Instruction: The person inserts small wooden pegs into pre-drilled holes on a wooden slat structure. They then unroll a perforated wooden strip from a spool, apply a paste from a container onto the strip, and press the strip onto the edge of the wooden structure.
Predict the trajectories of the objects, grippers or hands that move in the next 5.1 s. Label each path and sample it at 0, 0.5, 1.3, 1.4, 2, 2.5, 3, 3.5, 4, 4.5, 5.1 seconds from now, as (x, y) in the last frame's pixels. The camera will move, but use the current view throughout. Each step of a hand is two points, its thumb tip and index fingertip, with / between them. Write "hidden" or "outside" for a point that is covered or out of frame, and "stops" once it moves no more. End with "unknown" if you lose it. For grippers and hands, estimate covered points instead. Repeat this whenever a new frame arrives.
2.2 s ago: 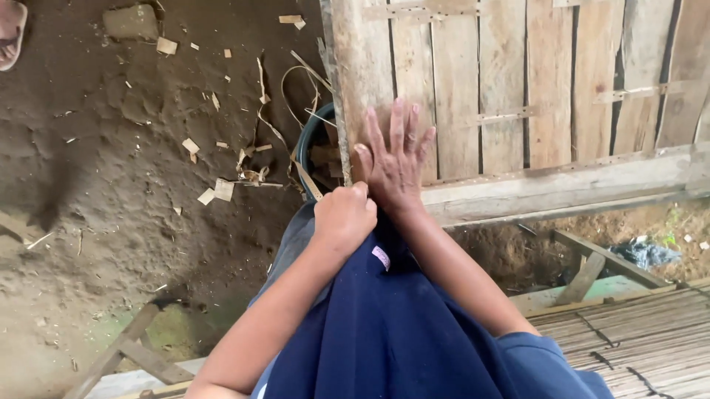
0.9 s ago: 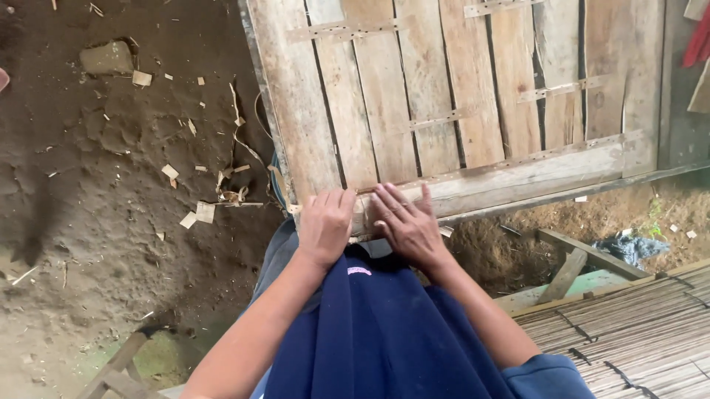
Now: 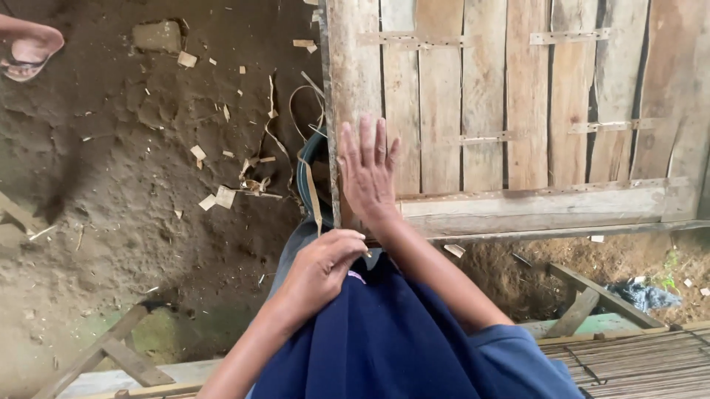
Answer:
perforated tan tape strip: (314, 205) (336, 198) (391, 220) (393, 224) (416, 208) (413, 225) (401, 227) (390, 229) (478, 219) (438, 242) (502, 217)
left hand: (362, 251)/(370, 249) (391, 258)/(400, 258) (475, 224)/(475, 222) (473, 224)/(472, 220) (484, 218)/(478, 215) (489, 220)/(480, 215) (485, 220)/(476, 216) (469, 218)/(476, 194) (464, 232)/(490, 210) (421, 188)/(425, 152) (440, 223)/(443, 222)
right hand: (344, 155)/(345, 123) (424, 156)/(457, 124) (561, 183)/(622, 154) (553, 187)/(616, 148) (604, 181)/(677, 138) (651, 175)/outside (677, 167)/(702, 151) (523, 182)/(523, 166) (485, 219)/(495, 226) (462, 262)/(469, 261) (569, 217)/(581, 224)

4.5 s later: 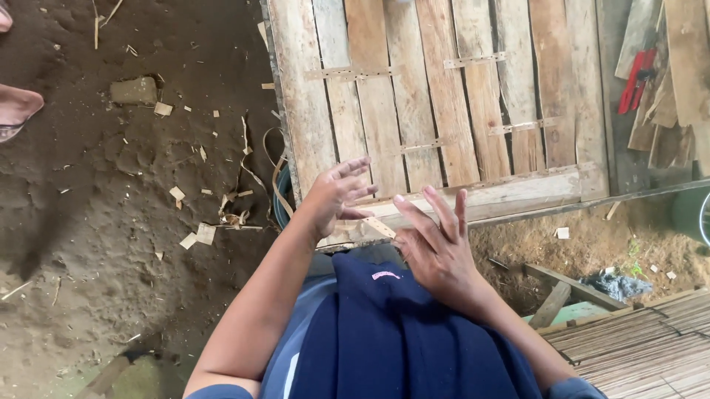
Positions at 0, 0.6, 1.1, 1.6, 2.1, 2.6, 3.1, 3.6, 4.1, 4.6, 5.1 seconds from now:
perforated tan tape strip: (379, 227) (432, 203) (451, 185) (449, 186) (449, 183) (445, 185) (346, 207) (345, 204) (337, 209) (342, 206) (340, 212)
left hand: (363, 186)/(366, 158) (384, 214)/(388, 215) (420, 190)/(420, 190) (424, 188)/(421, 189) (426, 190)/(420, 189) (428, 186)/(419, 177) (427, 182)/(418, 177) (423, 180)/(417, 175) (420, 185)/(413, 174) (419, 190)/(417, 187) (421, 203)/(428, 184)
right hand: (394, 235)/(400, 235) (480, 195)/(491, 199) (484, 182)/(492, 182) (482, 182)/(489, 185) (483, 180)/(494, 182) (496, 180)/(509, 179) (453, 132)/(467, 105) (437, 138)/(450, 111) (417, 139)/(430, 111) (417, 137)/(429, 114) (466, 135)/(471, 112)

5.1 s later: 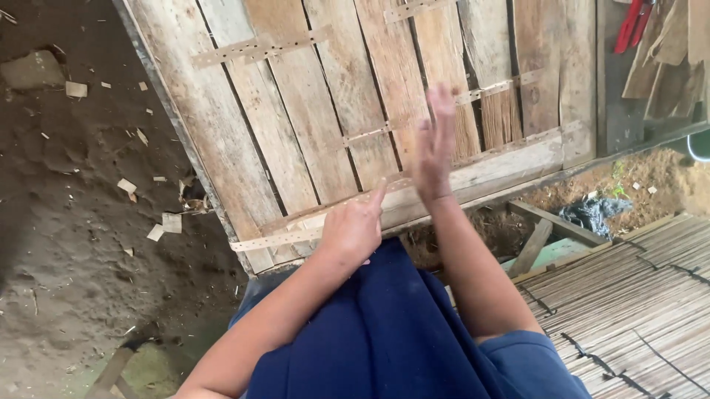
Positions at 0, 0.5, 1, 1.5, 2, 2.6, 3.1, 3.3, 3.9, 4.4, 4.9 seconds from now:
perforated tan tape strip: (280, 238) (278, 242) (276, 247) (281, 238) (274, 267) (142, 268) (208, 309) (317, 311) outside outside outside
left hand: (375, 213)/(383, 184) (360, 222)/(373, 184) (369, 225)/(367, 196) (378, 214)/(384, 190) (354, 287)/(373, 242) (176, 309)/(182, 251) (186, 320)/(203, 314) (201, 325)/(219, 320) outside outside outside
right hand: (421, 119)/(426, 88) (438, 101)/(461, 70) (352, 137)/(354, 103) (452, 107)/(465, 75) (393, 222)/(385, 214) (203, 287)/(209, 287) (239, 304)/(238, 303) (435, 311)/(430, 309) outside outside outside

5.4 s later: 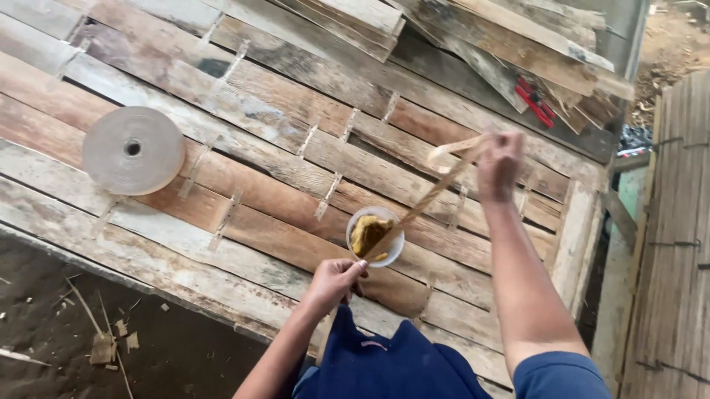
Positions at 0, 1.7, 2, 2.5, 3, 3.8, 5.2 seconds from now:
perforated tan tape strip: (416, 208) (349, 354) outside outside outside (389, 236) (439, 334)
left hand: (364, 264)/(367, 275) outside outside outside (317, 371)/(333, 358) (400, 153)/(416, 137) (364, 260)/(377, 241)
right hand: (483, 133)/(476, 117) (396, 283)/(372, 244) outside outside outside (374, 358)/(366, 359) outside

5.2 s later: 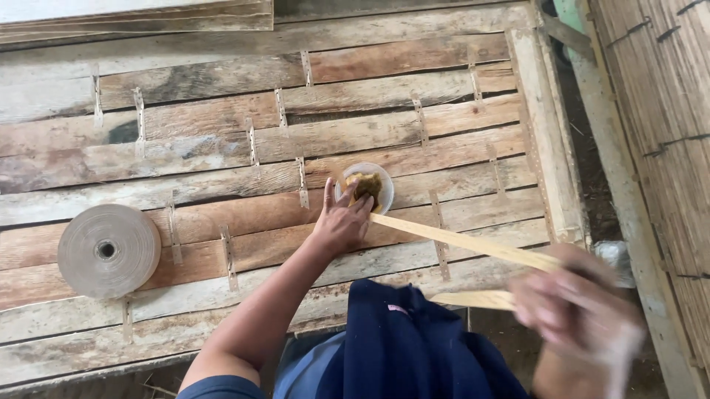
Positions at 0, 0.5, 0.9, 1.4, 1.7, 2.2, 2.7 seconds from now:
perforated tan tape strip: (466, 241) (463, 342) (452, 348) (393, 292) (422, 291) (411, 237) (376, 239)
left hand: (371, 218)/(373, 196) (302, 252)/(318, 220) (356, 237)/(378, 233) (360, 250)/(389, 231) (410, 264)/(449, 253) (374, 193)/(378, 178) (317, 184)/(323, 181)
right hand: (555, 288)/(553, 266) outside outside (512, 354)/(510, 331) (443, 325)/(426, 317) (447, 279)/(447, 285) (428, 297)/(422, 299)

